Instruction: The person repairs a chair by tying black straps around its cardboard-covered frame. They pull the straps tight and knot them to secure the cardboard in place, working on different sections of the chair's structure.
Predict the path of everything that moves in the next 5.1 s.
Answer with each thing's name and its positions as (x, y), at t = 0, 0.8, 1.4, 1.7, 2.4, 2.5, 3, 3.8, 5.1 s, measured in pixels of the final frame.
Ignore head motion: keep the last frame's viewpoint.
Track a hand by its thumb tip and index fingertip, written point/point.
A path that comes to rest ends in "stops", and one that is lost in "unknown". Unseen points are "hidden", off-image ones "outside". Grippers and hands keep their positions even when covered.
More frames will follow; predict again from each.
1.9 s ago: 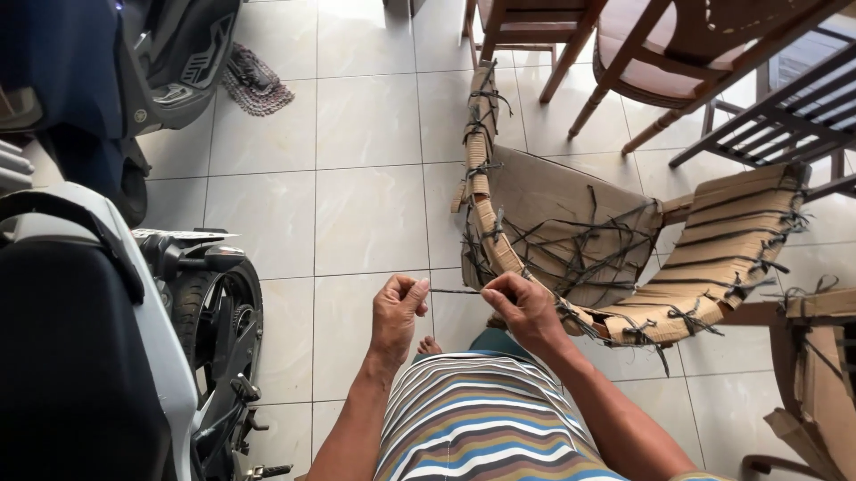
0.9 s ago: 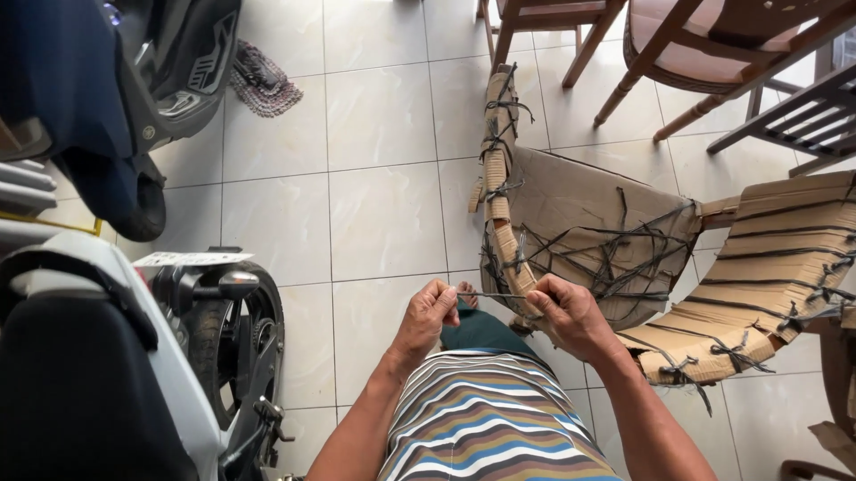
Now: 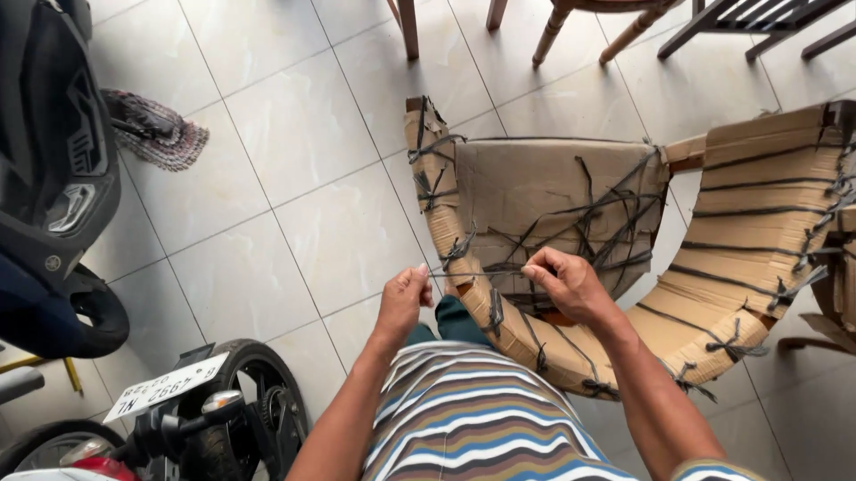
black tying strap: (476, 273) (488, 208) (465, 225) (468, 226) (468, 230) (471, 229) (474, 228) (462, 229) (451, 227)
left hand: (423, 264)/(429, 288) (424, 231)/(427, 231) (422, 228)/(412, 216) (409, 247)/(406, 243) (372, 256)/(371, 267) (370, 257)/(371, 268) (371, 227)/(372, 242) (373, 214)/(377, 221) (450, 229)/(450, 229)
right hand: (526, 266)/(528, 269) (517, 217)/(519, 222) (461, 217)/(461, 224) (480, 216)/(482, 227) (549, 227)/(540, 238) (551, 234)/(540, 243) (538, 202)/(528, 214) (501, 202)/(499, 211) (492, 194)/(480, 195)

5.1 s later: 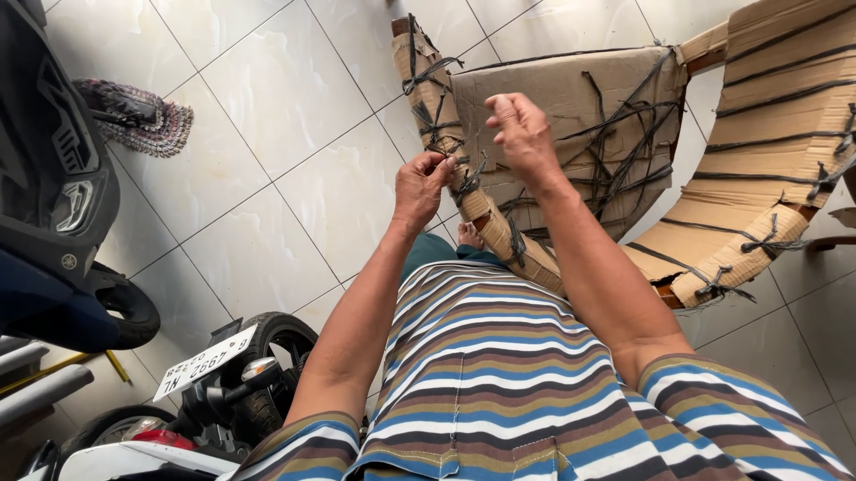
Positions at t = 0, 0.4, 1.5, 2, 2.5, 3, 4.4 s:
left hand: (455, 156)/(454, 157) (449, 152)/(449, 156) (443, 165)/(437, 168) (441, 147)/(441, 156) (443, 144)/(443, 154) (435, 137)/(436, 147) (447, 175)/(443, 182)
right hand: (495, 102)/(482, 108) (451, 143)/(452, 149) (445, 146)/(446, 152) (461, 143)/(460, 146) (452, 148)/(446, 147) (452, 158)/(443, 154) (447, 162)/(448, 164)

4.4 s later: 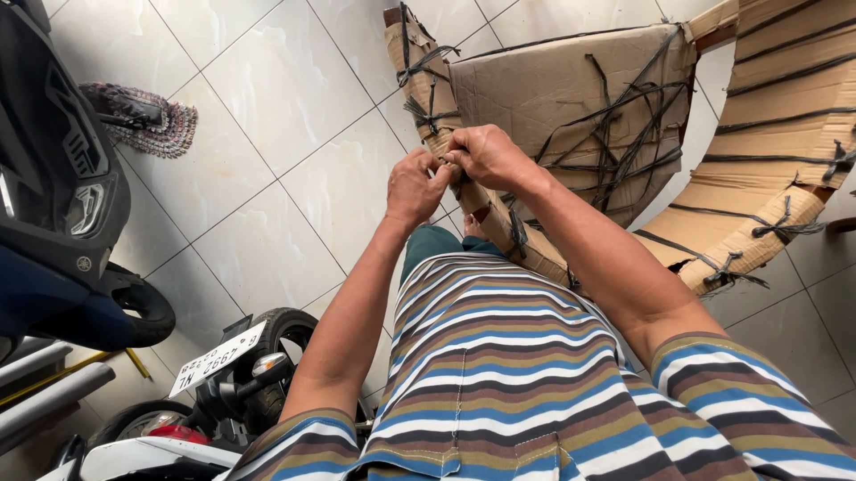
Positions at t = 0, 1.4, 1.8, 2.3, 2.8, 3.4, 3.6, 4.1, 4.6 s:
black tying strap: (443, 160) (449, 156) (436, 165) (452, 153) (434, 170) (459, 155) (464, 151) (450, 149) (446, 145)
left hand: (446, 172)/(442, 179) (430, 173)/(426, 176) (434, 173)/(431, 180) (431, 171)/(431, 179) (435, 170)/(434, 183) (429, 171)/(432, 178) (439, 155)/(446, 159) (454, 156)/(452, 150) (455, 157)/(453, 157)
right hand: (445, 158)/(446, 161) (463, 142)/(472, 148) (432, 163)/(440, 171) (479, 130)/(485, 139) (430, 170)/(440, 177) (487, 137)/(492, 148) (486, 138)/(492, 147) (449, 140)/(452, 151) (450, 138)/(440, 135)

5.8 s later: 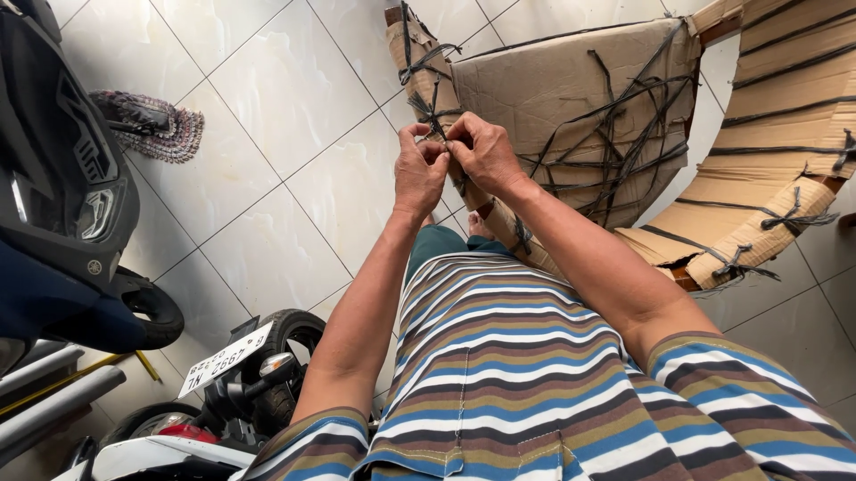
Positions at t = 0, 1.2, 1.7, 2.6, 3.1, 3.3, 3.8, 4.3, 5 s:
black tying strap: (444, 144) (438, 148) (441, 150) (443, 149) (445, 151) (446, 150) (466, 155) stops
left hand: (446, 157)/(428, 129) (437, 157)/(414, 138) (434, 154)/(428, 150) (442, 156)/(438, 157) (435, 168)/(433, 166) (434, 168)/(433, 166) (427, 242)/(419, 248) (409, 265)/(405, 268) (404, 284)/(402, 286)
right hand: (449, 143)/(447, 139) (447, 147)/(450, 149) (445, 150)/(450, 155) (445, 147)/(447, 153) (451, 141)/(454, 145) (452, 137)/(457, 141) (534, 155)/(533, 164) (546, 232)/(544, 234) (566, 217)/(572, 235)

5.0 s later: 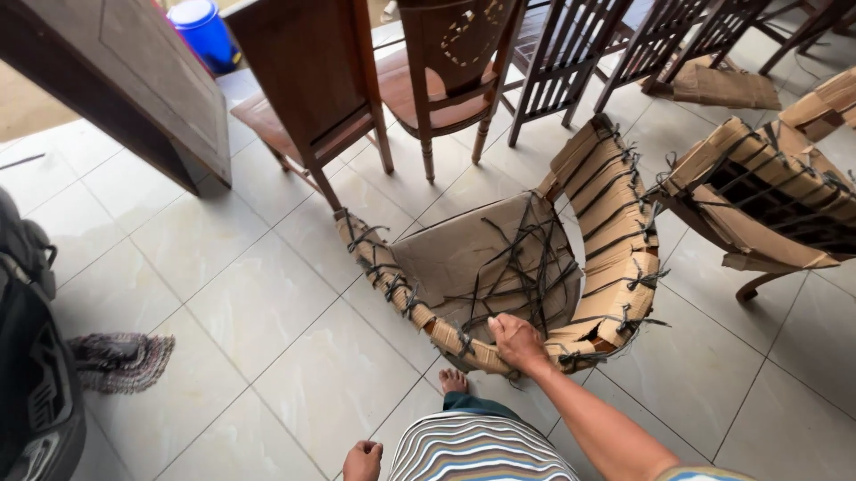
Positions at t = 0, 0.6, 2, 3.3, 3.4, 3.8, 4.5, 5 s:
black tying strap: hidden hidden hidden (509, 247) (509, 247) (519, 250) (542, 221) (587, 277)
left hand: (379, 442)/(377, 447) outside (473, 340)/(439, 342) (464, 340)/(435, 351) (465, 341)/(436, 351) (465, 337)/(438, 346) (465, 335)/(441, 344) (515, 310)/(479, 290)
right hand: (491, 319)/(502, 334) (496, 315)/(499, 327) (558, 318)/(553, 310) (536, 255)/(531, 251) (534, 252)/(530, 249) (533, 255)/(530, 252) (547, 217)/(527, 215) (587, 269)/(561, 271)

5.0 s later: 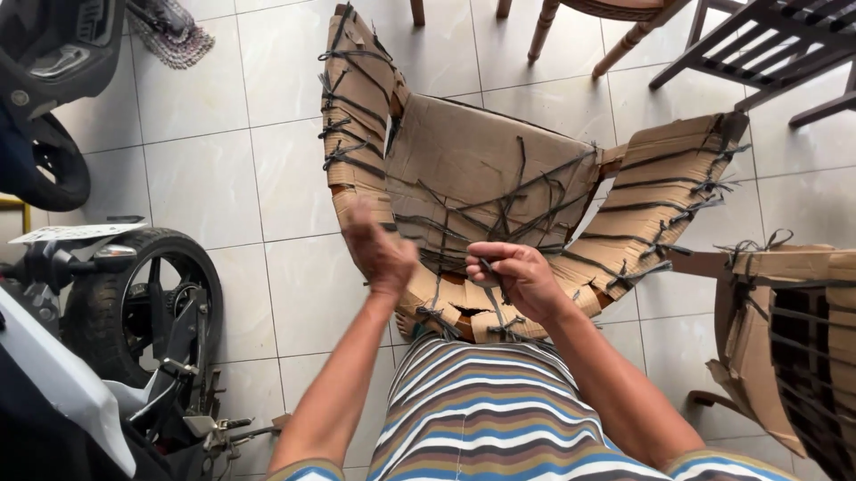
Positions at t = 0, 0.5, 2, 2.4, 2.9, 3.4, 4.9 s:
black tying strap: (487, 271) (524, 248) (457, 303) (481, 242) (431, 259) (433, 252) (390, 302)
left hand: (404, 243)/(378, 198) (457, 275)/(449, 292) (427, 313)/(430, 330) (376, 310)/(381, 316) (396, 306)/(399, 310) (396, 319)/(398, 326) (394, 307)/(397, 299)
right hand: (493, 265)/(473, 246) (610, 231)/(605, 221) (483, 301)/(480, 302) (491, 237)/(492, 238) (438, 260)/(437, 264) (435, 247)/(440, 256) (396, 309)/(404, 310)

